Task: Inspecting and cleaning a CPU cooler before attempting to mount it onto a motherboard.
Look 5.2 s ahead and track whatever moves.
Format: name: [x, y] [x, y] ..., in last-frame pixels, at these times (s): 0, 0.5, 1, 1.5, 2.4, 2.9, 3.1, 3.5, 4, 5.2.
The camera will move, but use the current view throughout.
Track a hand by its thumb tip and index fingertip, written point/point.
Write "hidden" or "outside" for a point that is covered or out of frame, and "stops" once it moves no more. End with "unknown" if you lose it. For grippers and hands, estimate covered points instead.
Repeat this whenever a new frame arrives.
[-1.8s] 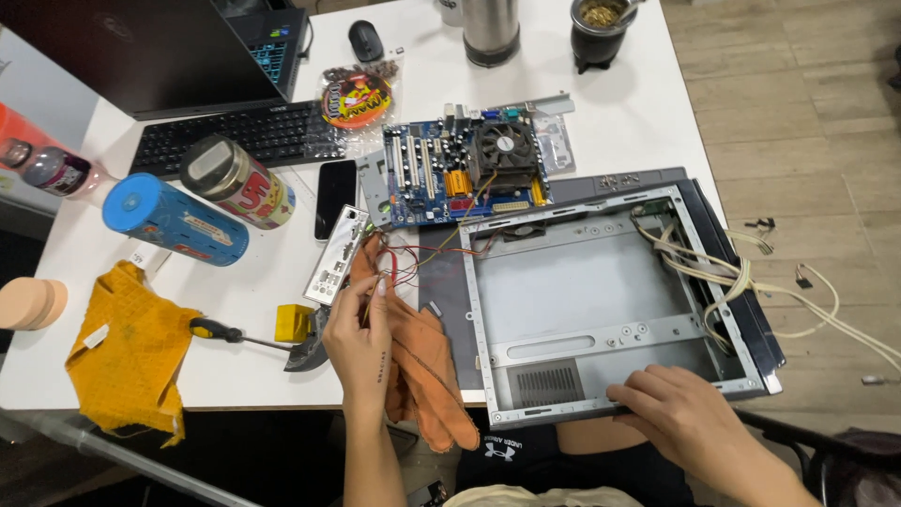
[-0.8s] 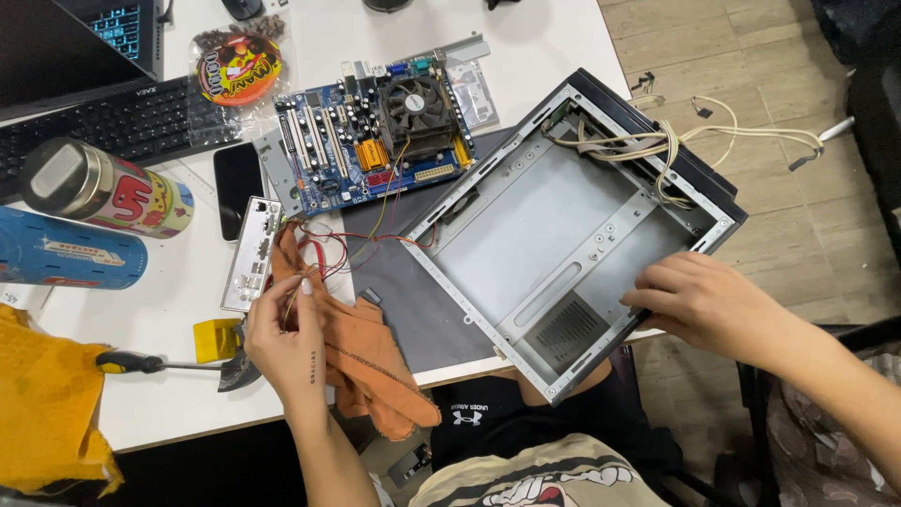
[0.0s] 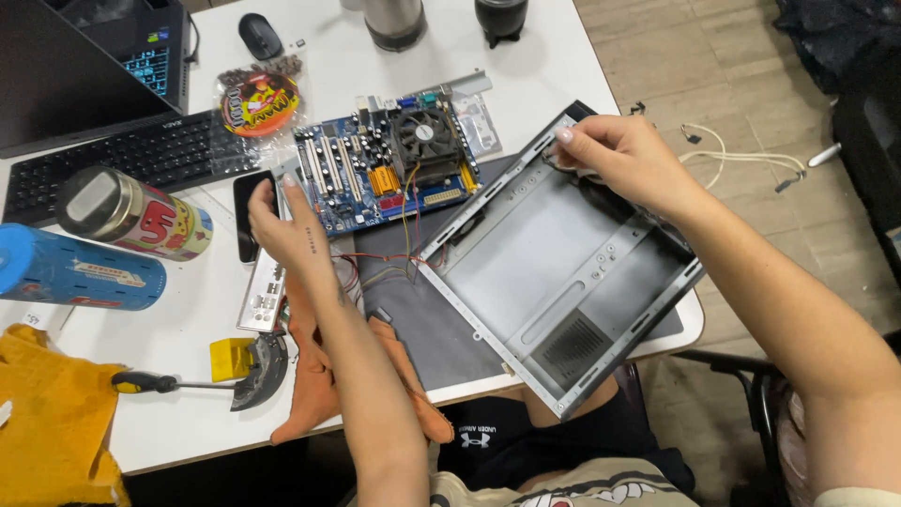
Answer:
blue motherboard: [386, 165] [383, 167] [387, 168] [380, 162] [388, 291] [344, 384] [344, 385] [351, 369] [351, 371] [352, 362]
CPU cooler with black fan and heatsink: [424, 139] [424, 142] [428, 142] [421, 134] [437, 265] [374, 373] [365, 379] [373, 367] [369, 363] [308, 403]
left hand: [288, 177]/[266, 180] [303, 192]/[312, 199] [311, 198]/[323, 200] [297, 201]/[312, 198] [321, 404]/[312, 390] [275, 492]/[274, 478] [274, 469]/[273, 462] [281, 447]/[281, 441] [284, 447]/[238, 448] [292, 455]/[253, 400]
right hand: [556, 132]/[551, 151] [425, 107]/[470, 126] [436, 94]/[472, 138] [414, 99]/[454, 141] [448, 225]/[475, 226] [404, 317]/[420, 327] [386, 337]/[411, 341] [389, 328]/[424, 323] [516, 414]/[495, 367] [650, 321]/[642, 340]

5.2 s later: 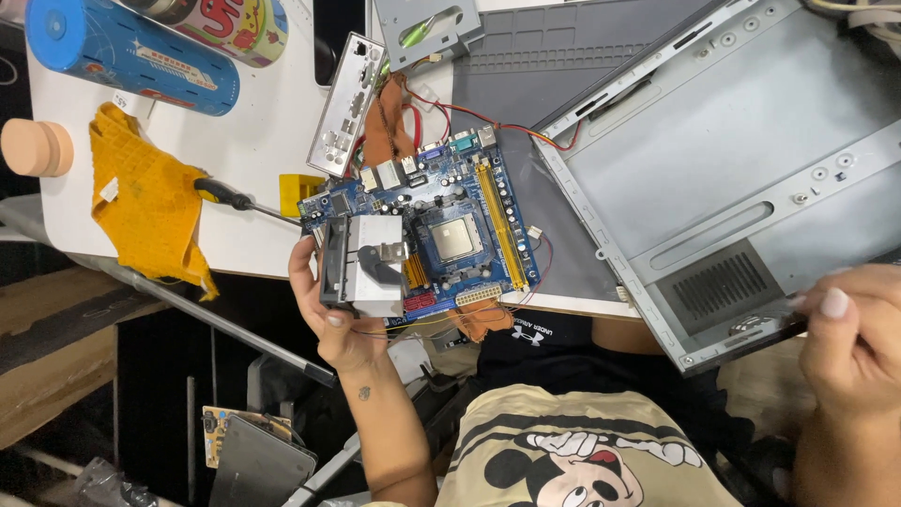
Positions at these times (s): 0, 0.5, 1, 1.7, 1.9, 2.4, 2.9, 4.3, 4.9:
CPU cooler with black fan and heatsink: [363, 263] [386, 294] [402, 300] [395, 314] [371, 319] [442, 351] [479, 363] [522, 359] [524, 355]
left hand: [339, 314]/[309, 240] [326, 316]/[379, 253] [359, 312]/[406, 247] [404, 354]/[328, 307] [382, 354]/[302, 317] [457, 398]/[423, 332] [502, 410]/[480, 345] [459, 268]/[463, 269] [417, 273]/[426, 268]
right hand: [838, 294]/[801, 310] [530, 402]/[531, 405] [482, 366]/[474, 325] [500, 363]/[495, 352] [502, 359]/[499, 353] [496, 394]/[493, 309] [502, 403]/[490, 316] [537, 402]/[533, 321] [540, 399]/[538, 313]

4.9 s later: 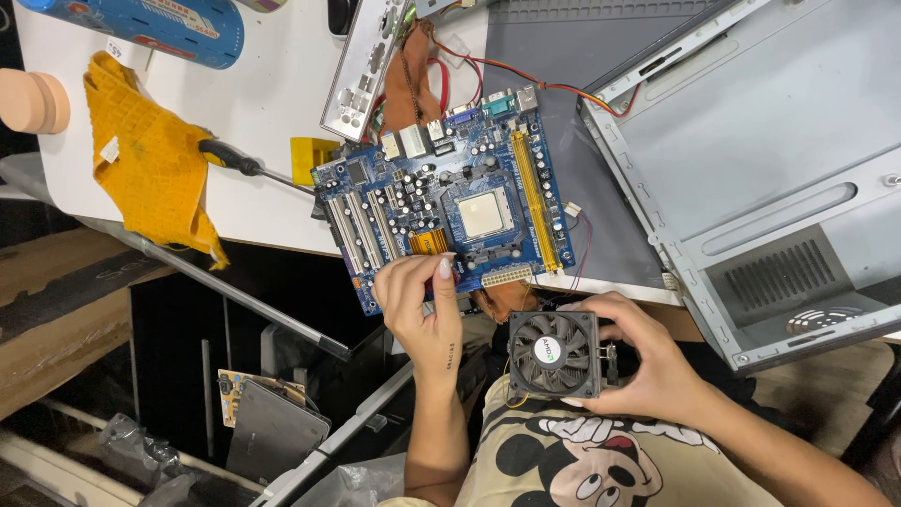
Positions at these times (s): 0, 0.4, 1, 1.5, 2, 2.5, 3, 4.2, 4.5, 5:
CPU cooler with black fan and heatsink: [555, 353] [556, 353] [552, 342] [564, 325] [587, 323] [589, 298] [568, 293] [512, 339] [504, 345] [509, 337]
left hand: [444, 265]/[452, 258] [490, 300]/[491, 292] [551, 413]/[509, 281] [491, 407]/[492, 278] [557, 374]/[547, 318] [578, 403]/[584, 401] [537, 436]/[560, 448] [504, 377]/[482, 276] [504, 362]/[489, 274] [488, 350]/[489, 283]
right hand: [569, 398]/[571, 309] [572, 399]/[577, 307] [567, 386]/[574, 291] [599, 375]/[574, 278] [646, 340]/[581, 293] [625, 343]/[603, 267] [563, 338]/[616, 253] [549, 381]/[589, 300] [572, 393]/[608, 337] [561, 414]/[589, 380]

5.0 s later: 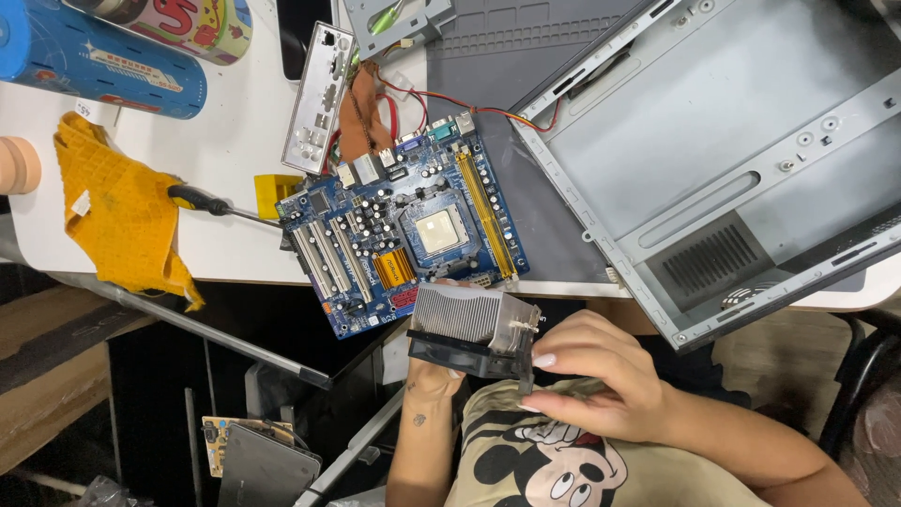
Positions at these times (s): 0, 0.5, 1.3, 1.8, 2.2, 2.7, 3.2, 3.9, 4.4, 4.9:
CPU cooler with black fan and heatsink: [472, 332] [483, 345] [459, 335] [459, 340] [451, 337] [450, 341] [454, 344] [497, 332] [496, 329] [482, 310]
left hand: [455, 348]/[452, 286] [462, 381]/[446, 306] [441, 366]/[434, 289] [445, 388]/[431, 290] [439, 374]/[422, 296] [427, 372]/[429, 296] [404, 384]/[438, 293] [475, 369]/[420, 336] [466, 374]/[419, 344] [463, 351]/[413, 321]
right hand: [525, 400]/[543, 360] [541, 383]/[557, 287] [537, 368]/[540, 346] [537, 325]/[535, 304] [520, 374]/[523, 337] [519, 384]/[522, 354] [529, 355]/[523, 318] [532, 349]/[537, 295] [534, 360]/[539, 280] [504, 364]/[525, 266]

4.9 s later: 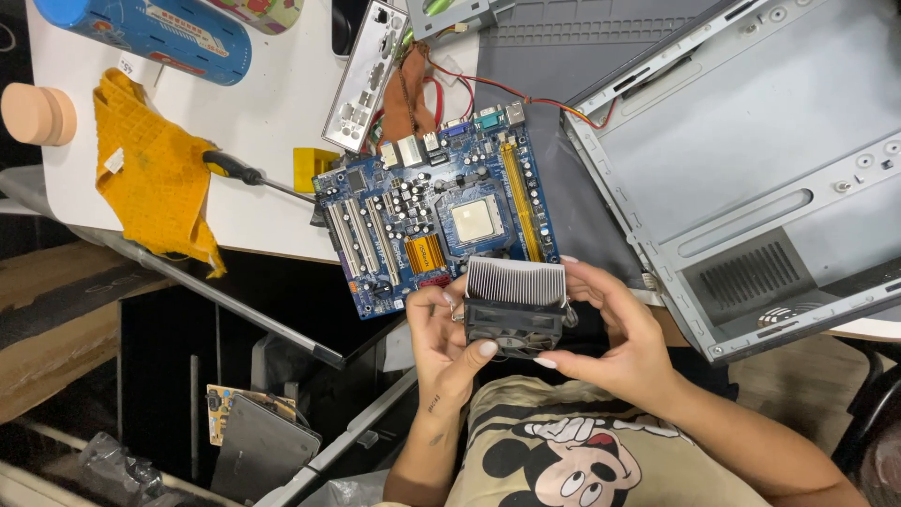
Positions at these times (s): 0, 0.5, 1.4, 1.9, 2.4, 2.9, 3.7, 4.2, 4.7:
CPU cooler with black fan and heatsink: [515, 303] [524, 297] [540, 348] [530, 330] [511, 308] [512, 307] [534, 323] [533, 325] [544, 344]
left hand: [494, 342]/[443, 307] [503, 345]/[454, 282] [518, 388]/[519, 420] [515, 389]/[515, 386] [502, 345]/[447, 289] [487, 335]/[452, 281] [475, 365]/[470, 310] [491, 366]/[473, 295] [504, 397]/[485, 327]
right hand: [533, 358]/[564, 262] [555, 341]/[569, 257] [571, 325]/[556, 306] [572, 326]/[568, 274] [554, 336]/[555, 275] [524, 361]/[543, 270] [569, 373]/[559, 280] [583, 337]/[546, 292] [576, 389]/[574, 306]

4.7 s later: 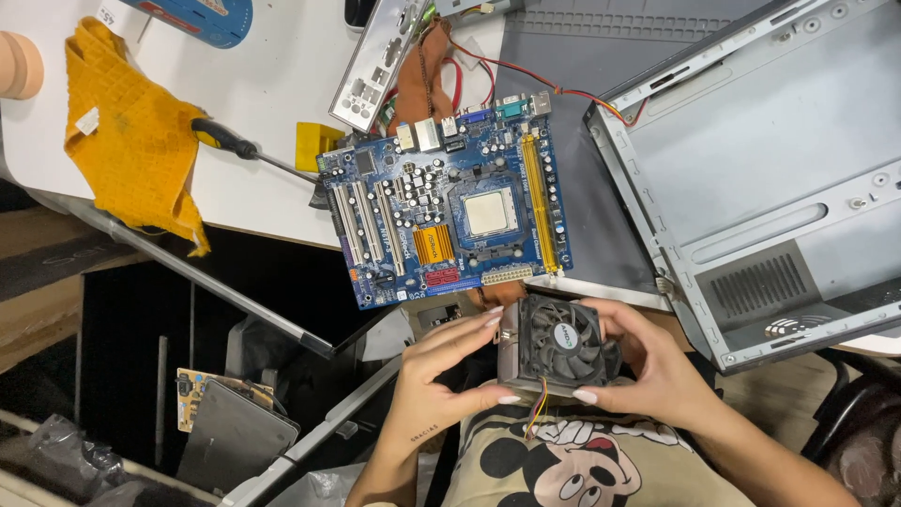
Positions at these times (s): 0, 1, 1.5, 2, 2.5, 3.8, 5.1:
CPU cooler with black fan and heatsink: [553, 344] [521, 346] [507, 310] [510, 308] [499, 278] [488, 225] [491, 232]
left hand: [514, 397]/[498, 325] [479, 380]/[461, 329] [470, 351]/[444, 306] [479, 356]/[447, 312] [463, 320]/[432, 275] [460, 264]/[432, 225] [462, 252]/[436, 223]
right hand: [581, 391]/[581, 306] [552, 389]/[549, 292] [539, 356]/[538, 256] [540, 356]/[535, 255] [528, 321]/[536, 225] [514, 259]/[526, 175] [521, 283]/[541, 221]

